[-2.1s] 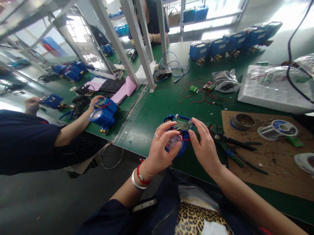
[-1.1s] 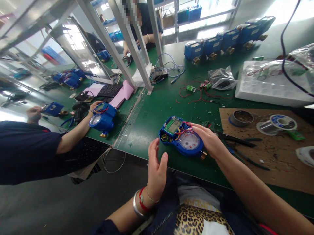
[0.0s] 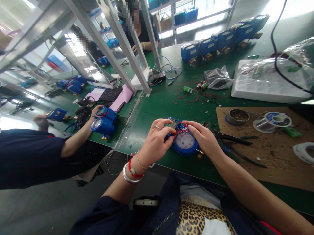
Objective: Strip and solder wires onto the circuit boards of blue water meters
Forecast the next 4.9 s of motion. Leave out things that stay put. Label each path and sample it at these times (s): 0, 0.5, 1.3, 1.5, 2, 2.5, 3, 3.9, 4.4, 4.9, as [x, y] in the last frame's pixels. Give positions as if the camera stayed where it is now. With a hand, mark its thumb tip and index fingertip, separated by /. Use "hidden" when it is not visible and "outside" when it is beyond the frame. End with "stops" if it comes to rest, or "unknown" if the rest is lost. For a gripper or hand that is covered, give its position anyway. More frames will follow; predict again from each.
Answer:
LCD circuit board in blue tray: [171, 125] [170, 123] [168, 127] [169, 125] [175, 115] [176, 116] [174, 121] [172, 118] [165, 120] [143, 131]
left hand: [172, 136]/[176, 134] [172, 132]/[173, 133] [166, 130]/[165, 124] [165, 131]/[162, 119] [170, 121]/[171, 106] [175, 129]/[177, 129] [166, 128]/[167, 125] [162, 140]/[166, 133] [160, 135]/[162, 132] [158, 139]/[159, 140]
right hand: [189, 126]/[182, 124] [186, 132]/[185, 129] [180, 124]/[175, 121] [182, 124]/[175, 117] [179, 124]/[184, 102] [179, 125]/[192, 100] [179, 134]/[183, 115] [177, 114]/[175, 110] [178, 114]/[177, 110] [172, 133]/[169, 132]

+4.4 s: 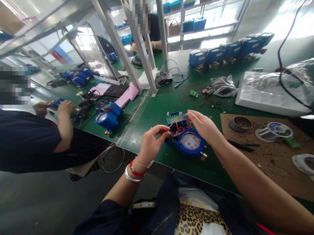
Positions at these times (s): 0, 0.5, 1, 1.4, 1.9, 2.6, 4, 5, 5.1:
blue water meter: [187, 140] [187, 140] [187, 140] [187, 140] [179, 141] [181, 140] [185, 141] stops
LCD circuit board in blue tray: [176, 119] [159, 125] [159, 125] [159, 125] [159, 125] [159, 125] [170, 119] [168, 117] [173, 116]
left hand: [169, 133]/[170, 130] [167, 137]/[168, 138] [161, 142]/[163, 142] [159, 137]/[159, 137] [160, 136]/[160, 136] [161, 127]/[162, 127] [174, 128]/[180, 127] [168, 125]/[174, 124] [167, 125]/[172, 124]
right hand: [188, 115]/[185, 112] [180, 132]/[177, 131] [188, 127]/[185, 128] [190, 128]/[188, 129] [180, 135]/[170, 126] [180, 133]/[178, 133] [190, 118]/[175, 113] [170, 112]/[166, 109] [176, 111]/[171, 105]

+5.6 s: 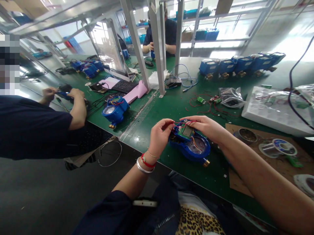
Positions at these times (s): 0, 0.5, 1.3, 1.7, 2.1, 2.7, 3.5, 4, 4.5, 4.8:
LCD circuit board in blue tray: [185, 131] [185, 132] [184, 131] [184, 130] [184, 130] [184, 134] [175, 124] [183, 126] [181, 127] [185, 126]
left hand: [174, 125]/[175, 124] [179, 128]/[178, 129] [178, 132]/[175, 133] [178, 130]/[176, 131] [181, 134]/[178, 134] [173, 120]/[172, 126] [180, 126]/[180, 126] [173, 129]/[175, 135] [172, 132]/[172, 128] [172, 132]/[173, 128]
right hand: [187, 124]/[179, 121] [188, 123]/[178, 122] [188, 123]/[179, 121] [188, 122]/[181, 119] [187, 121]/[181, 118] [184, 123]/[177, 124] [185, 119]/[178, 110] [187, 120]/[183, 119] [184, 119]/[184, 125] [189, 118]/[188, 124]

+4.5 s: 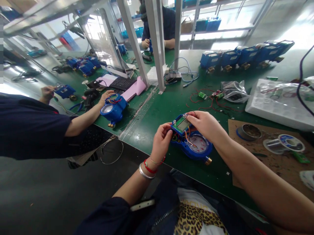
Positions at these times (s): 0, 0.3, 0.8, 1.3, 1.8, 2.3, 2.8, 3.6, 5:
black and green wire stripper: [243, 150] [243, 150] [243, 150] [243, 150] [243, 150] [243, 150] [243, 150] [243, 150] [230, 161]
left hand: [172, 131]/[172, 126] [172, 130]/[173, 126] [171, 131]/[172, 126] [180, 141]/[187, 137] [191, 144]/[196, 144] [188, 143]/[189, 143] [186, 139]/[189, 141] [202, 142]/[204, 140] [198, 139]/[200, 142]
right hand: [185, 117]/[184, 122] [191, 115]/[189, 121] [188, 117]/[190, 119] [203, 132]/[201, 125] [205, 147]/[203, 137] [196, 142]/[190, 140] [193, 140]/[188, 138] [207, 140]/[204, 141] [227, 166]/[214, 167]

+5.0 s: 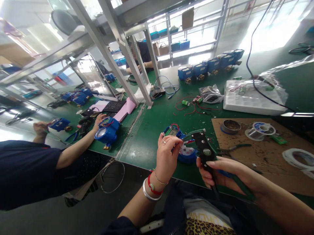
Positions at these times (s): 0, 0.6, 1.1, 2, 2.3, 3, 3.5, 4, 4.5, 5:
black and green wire stripper: [209, 157] [208, 157] [220, 155] [207, 159] [200, 154] [193, 150] [191, 149] [192, 148] [191, 149] [213, 140]
left hand: [181, 143]/[184, 145] [181, 143]/[183, 145] [179, 154]/[174, 144] [169, 142]/[171, 143] [173, 141]/[176, 142] [175, 143]/[175, 144] [174, 143]/[175, 144] [174, 143]/[175, 144] [175, 141]/[175, 142] [172, 137]/[172, 140]
right hand: [207, 162]/[198, 165] [202, 162]/[205, 170] [216, 164]/[204, 161] [206, 169]/[195, 165] [200, 162]/[190, 160] [195, 160]/[190, 163] [194, 160]/[191, 163] [192, 161]/[193, 165] [192, 162]/[194, 164] [204, 139]/[206, 138]

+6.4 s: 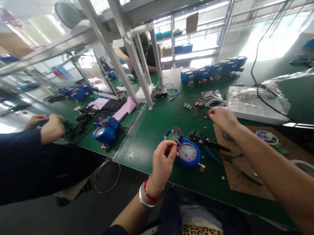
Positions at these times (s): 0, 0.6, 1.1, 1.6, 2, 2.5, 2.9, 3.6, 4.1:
right hand: [205, 113]/[205, 113] [180, 138]/[180, 139] [181, 138]/[181, 139] [180, 141]/[180, 142] [179, 145]/[179, 145] [178, 148]/[177, 147] [180, 143]/[181, 145] [181, 138]/[181, 141] [178, 153]/[178, 154]

